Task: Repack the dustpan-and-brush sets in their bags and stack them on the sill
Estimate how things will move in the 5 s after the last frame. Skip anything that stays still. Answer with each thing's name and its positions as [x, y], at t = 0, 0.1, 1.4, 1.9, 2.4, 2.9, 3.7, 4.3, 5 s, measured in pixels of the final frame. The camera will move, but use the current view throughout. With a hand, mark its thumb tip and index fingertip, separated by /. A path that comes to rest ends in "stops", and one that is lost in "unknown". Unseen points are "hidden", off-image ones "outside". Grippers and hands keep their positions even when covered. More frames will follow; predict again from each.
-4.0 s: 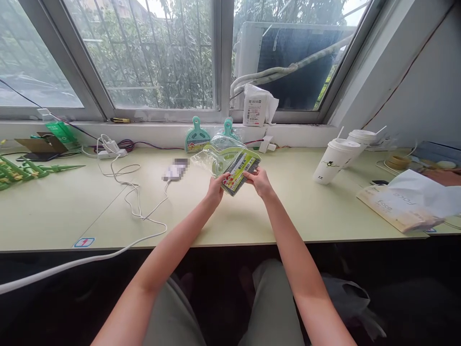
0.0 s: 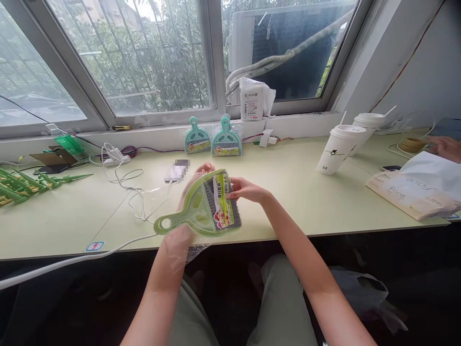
green dustpan-and-brush set in clear bag: [206, 205] [206, 207] [220, 165] [243, 157] [236, 159] [218, 172] [233, 160] [233, 163] [224, 164]
right hand: [227, 197]/[217, 186] [226, 198]/[216, 188] [231, 172]/[232, 169] [248, 165]/[251, 163] [243, 166]/[246, 163] [229, 178]/[228, 174] [240, 169]/[242, 167] [239, 172]/[241, 170] [249, 170]/[245, 159]

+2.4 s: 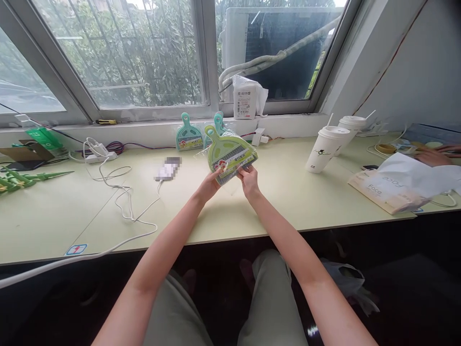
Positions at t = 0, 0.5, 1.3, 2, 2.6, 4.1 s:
green dustpan-and-brush set in clear bag: [230, 157] [211, 169] [227, 158] [227, 161] [218, 161] [225, 162]
left hand: [219, 166]/[226, 162] [198, 161]/[214, 158] [221, 169]/[219, 163] [221, 171]/[219, 163] [208, 170]/[210, 167] [213, 174]/[202, 156]
right hand: [237, 164]/[239, 161] [222, 176]/[222, 172] [234, 167]/[236, 166] [233, 170]/[234, 168] [242, 168]/[238, 157] [238, 169]/[245, 166]

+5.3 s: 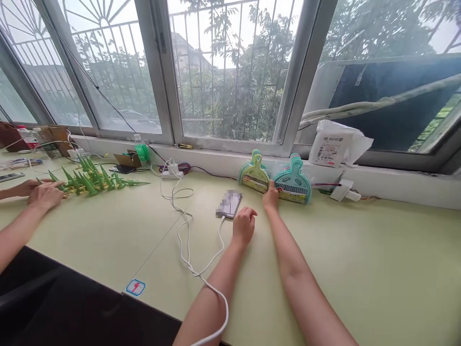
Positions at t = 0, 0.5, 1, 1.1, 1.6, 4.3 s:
right hand: [268, 192]/[270, 181] [264, 186]/[271, 175] [262, 181]/[263, 167] [260, 180]/[258, 167] [306, 191]/[312, 188] [298, 198]/[295, 188]

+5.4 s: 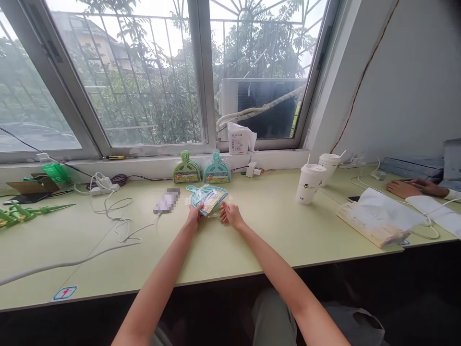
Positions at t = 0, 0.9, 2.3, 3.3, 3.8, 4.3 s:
teal dustpan: [208, 199] [216, 203] [221, 200] [222, 212] [223, 217] [217, 214]
teal hand brush: [206, 197] [213, 201] [219, 198] [222, 210] [220, 215] hidden
colorful label card: [213, 204] [226, 207] [231, 203] [274, 205] stops
clear plastic bag: [205, 199] [209, 187] [187, 196] stops
left hand: [204, 203]/[199, 201] [192, 196]/[198, 197] [193, 196]/[203, 198] [213, 205]/[213, 202] [214, 202]/[217, 201] [206, 202]/[208, 203]
right hand: [221, 201]/[219, 211] [225, 204]/[229, 200] [230, 201]/[233, 199] [253, 198]/[252, 194] [224, 203]/[224, 206] unknown

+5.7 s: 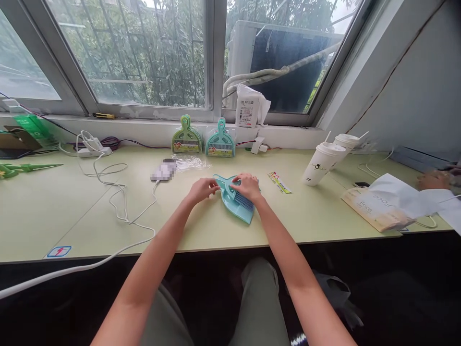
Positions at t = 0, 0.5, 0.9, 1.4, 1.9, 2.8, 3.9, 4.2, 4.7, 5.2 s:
teal dustpan: [236, 203] [237, 203] [236, 205] [237, 203] [237, 203] [237, 202] [238, 200] [239, 199] [235, 190] [213, 175]
teal hand brush: [236, 194] [236, 199] [235, 202] [236, 201] [237, 201] [237, 201] [236, 200] [237, 198] [233, 188] [211, 173]
left hand: [221, 187]/[218, 190] [216, 191]/[219, 180] [216, 190]/[220, 182] [214, 188]/[219, 187] [213, 188]/[218, 189] [212, 188]/[217, 190] [211, 187]/[215, 190] [212, 182]/[214, 185] [225, 179]/[227, 172] [207, 175]/[205, 172]
right hand: [231, 186]/[234, 184] [228, 190]/[232, 190] [226, 191]/[231, 192] [227, 191]/[230, 191] [227, 191]/[231, 191] [227, 191]/[230, 191] [228, 193]/[229, 191] [229, 190]/[231, 189] [231, 177]/[234, 177] [257, 180]/[260, 177]

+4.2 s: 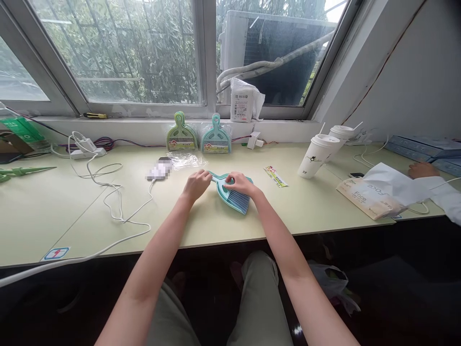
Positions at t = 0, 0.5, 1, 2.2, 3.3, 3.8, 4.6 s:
teal dustpan: [235, 194] [231, 186] [208, 171] [210, 166] [214, 166] stops
teal hand brush: [233, 193] [229, 184] [207, 169] [207, 163] [211, 162] stops
colorful label card: [275, 176] [275, 176] [273, 176] [217, 172] [222, 172] stops
left hand: [207, 179]/[210, 182] [220, 175]/[222, 168] [203, 172]/[201, 169] [208, 168]/[206, 166] [212, 176]/[208, 165] stops
right hand: [225, 186]/[227, 185] [226, 173]/[229, 173] [253, 175]/[256, 172] [216, 176]/[220, 165] [226, 169]/[230, 165] stops

